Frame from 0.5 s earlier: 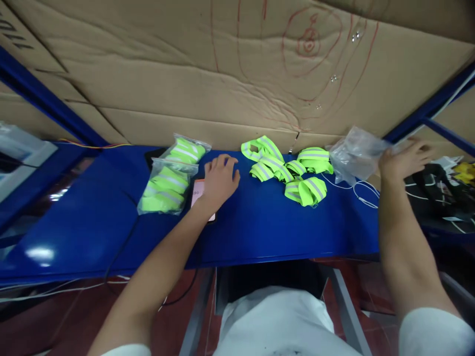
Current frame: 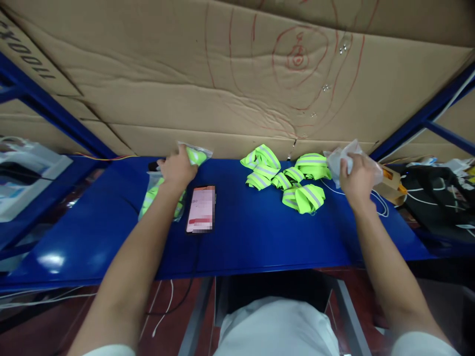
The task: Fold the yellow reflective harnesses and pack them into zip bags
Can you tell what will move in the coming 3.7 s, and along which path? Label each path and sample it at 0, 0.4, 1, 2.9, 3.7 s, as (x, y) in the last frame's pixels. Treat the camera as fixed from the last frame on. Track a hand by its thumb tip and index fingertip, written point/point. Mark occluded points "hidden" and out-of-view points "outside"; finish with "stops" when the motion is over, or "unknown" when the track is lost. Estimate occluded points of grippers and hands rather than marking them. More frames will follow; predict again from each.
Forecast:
clear zip bag: (193, 155) (233, 160) (249, 183) hidden (350, 164)
yellow reflective harness: (194, 156) (230, 162) (247, 183) (297, 177) (297, 177)
zip bag with yellow harness inside: (157, 198) (157, 198) (157, 198) (157, 198) (230, 169)
left hand: (202, 165)/(187, 146) (233, 176)/(225, 152) (249, 198)/(251, 193) (231, 175)/(228, 172) (235, 184)/(244, 165)
right hand: (336, 163)/(335, 159) (254, 184)/(249, 183) (259, 188)/(259, 190) unknown

